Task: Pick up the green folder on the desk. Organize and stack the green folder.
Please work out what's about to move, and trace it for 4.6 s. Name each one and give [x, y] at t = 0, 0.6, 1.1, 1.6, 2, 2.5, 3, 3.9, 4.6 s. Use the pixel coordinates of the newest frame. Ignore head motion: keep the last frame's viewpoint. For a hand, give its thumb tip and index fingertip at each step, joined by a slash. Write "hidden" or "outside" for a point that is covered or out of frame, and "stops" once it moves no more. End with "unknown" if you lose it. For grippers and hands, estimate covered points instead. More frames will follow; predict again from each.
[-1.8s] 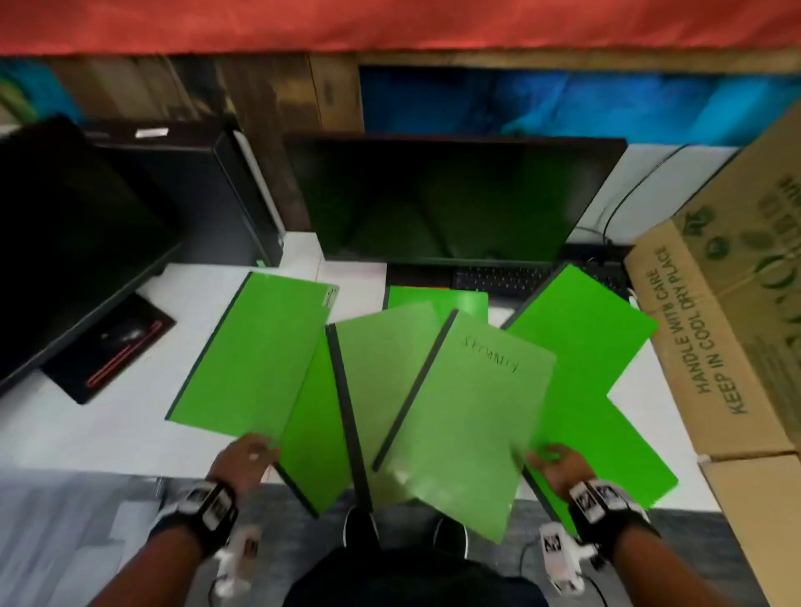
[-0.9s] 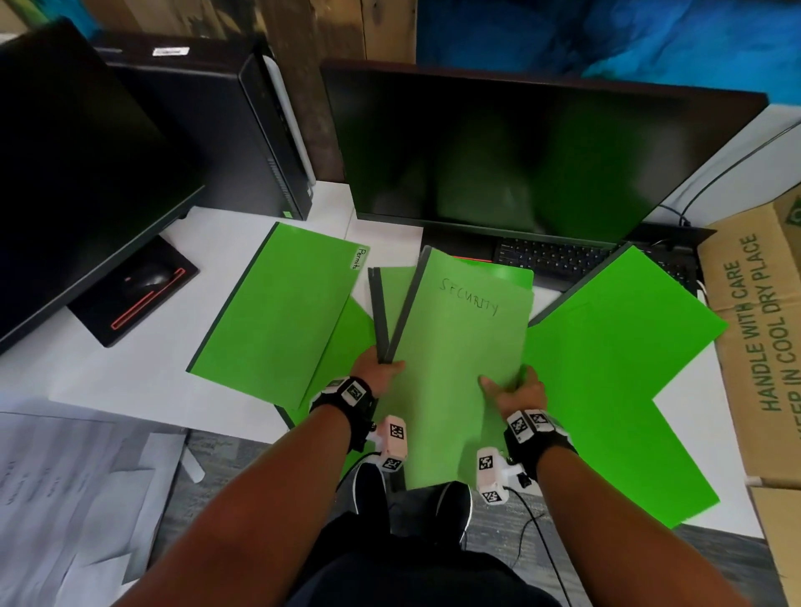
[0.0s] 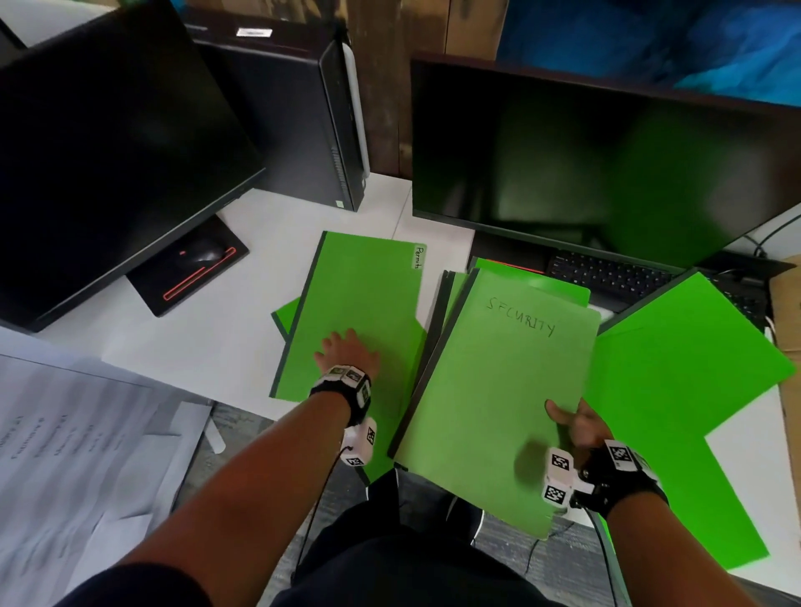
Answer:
green folder labeled Permits: [354, 319] [389, 314] [393, 308] [337, 314] [382, 303] [454, 312] [449, 336] [479, 340] [463, 338]
pale green folder marked SECURITY: [498, 394] [506, 398] [512, 401] [539, 402] [511, 393] [548, 364] hidden hidden hidden
pale green folder with dark spine: [451, 300] [458, 304] [464, 303] [493, 310] [532, 264] hidden hidden hidden hidden
plain bright green folder: [382, 432] [321, 309] [332, 291] [370, 465] [367, 482] [463, 525] [488, 570] hidden hidden
plain bright green folder: [676, 482] [676, 482] [676, 482] [676, 482] [676, 482] [676, 482] [676, 482] [625, 435] [649, 391]
plain bright green folder: [695, 350] [695, 350] [695, 350] [695, 350] [695, 350] [695, 350] [695, 350] [695, 350] [719, 332]
left hand: [377, 353]/[348, 338] [375, 351]/[328, 346] [365, 341]/[341, 342] [287, 347]/[286, 332] [334, 329]/[321, 322] [382, 345]/[383, 333] [389, 352]/[394, 344] [422, 355]/[428, 349] [424, 356]/[405, 359]
right hand: [546, 401]/[560, 390] [548, 404]/[562, 394] [555, 403]/[574, 401] [589, 416]/[595, 404] [564, 400]/[565, 377] [541, 372]/[543, 354] [503, 366]/[520, 352] [649, 393]/[706, 440] [652, 384]/[688, 403]

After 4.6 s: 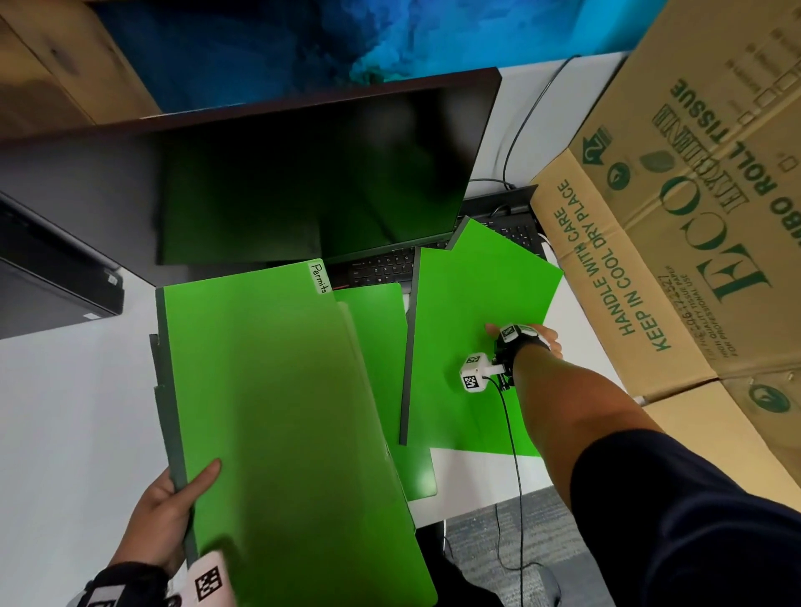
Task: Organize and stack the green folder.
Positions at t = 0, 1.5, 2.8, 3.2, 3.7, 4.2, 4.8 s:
green folder labeled Permits: [269, 413] [147, 463] [106, 469] [89, 479] [81, 496] [99, 487] [78, 466]
plain bright green folder: [476, 353] [522, 413] [316, 416] [306, 420] [300, 416] [312, 413] [221, 486]
plain bright green folder: [507, 269] [443, 332] hidden [248, 350] [237, 354] hidden hidden
plain bright green folder: [382, 369] [382, 369] [382, 369] [382, 369] [382, 369] [382, 369] [337, 391]
left hand: [222, 466]/[218, 470] [79, 538]/[39, 574] [35, 545]/outside [19, 554]/outside [6, 574]/outside [21, 563]/outside [69, 556]/[103, 506]
right hand: [481, 340]/[517, 339] [563, 392]/[570, 386] [346, 428]/[375, 421] [338, 416]/[360, 412] [329, 423]/[363, 412] [357, 393]/[369, 372] [318, 413]/[333, 384]

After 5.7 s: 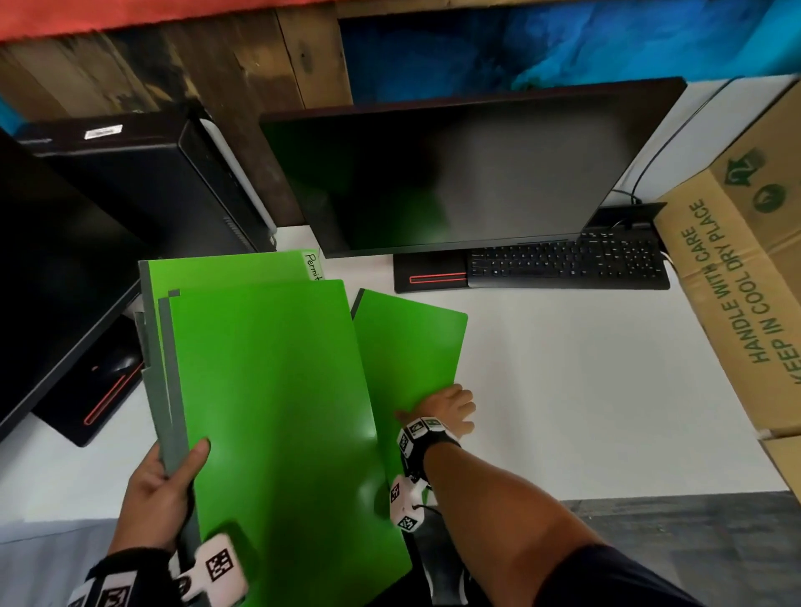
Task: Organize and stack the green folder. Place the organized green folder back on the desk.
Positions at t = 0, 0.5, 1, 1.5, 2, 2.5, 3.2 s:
green folder labeled Permits: [238, 272] [233, 265] [278, 253] [392, 172] hidden hidden hidden
plain bright green folder: [282, 438] [285, 430] [322, 429] hidden hidden hidden hidden
plain bright green folder: [407, 369] [409, 374] [493, 355] [422, 366] [447, 347] [454, 357] [377, 335]
left hand: [209, 444]/[200, 463] [210, 434]/[202, 452] [256, 419]/[256, 407] [319, 348]/[330, 338] [357, 328]/[347, 308] [317, 304]/[338, 309] [276, 353]/[282, 356]
right hand: [394, 415]/[456, 396] [431, 401]/[440, 401] [541, 375]/[539, 355] [468, 366]/[481, 332] [495, 343]/[510, 311] [504, 348]/[517, 323] [422, 325]/[438, 315]

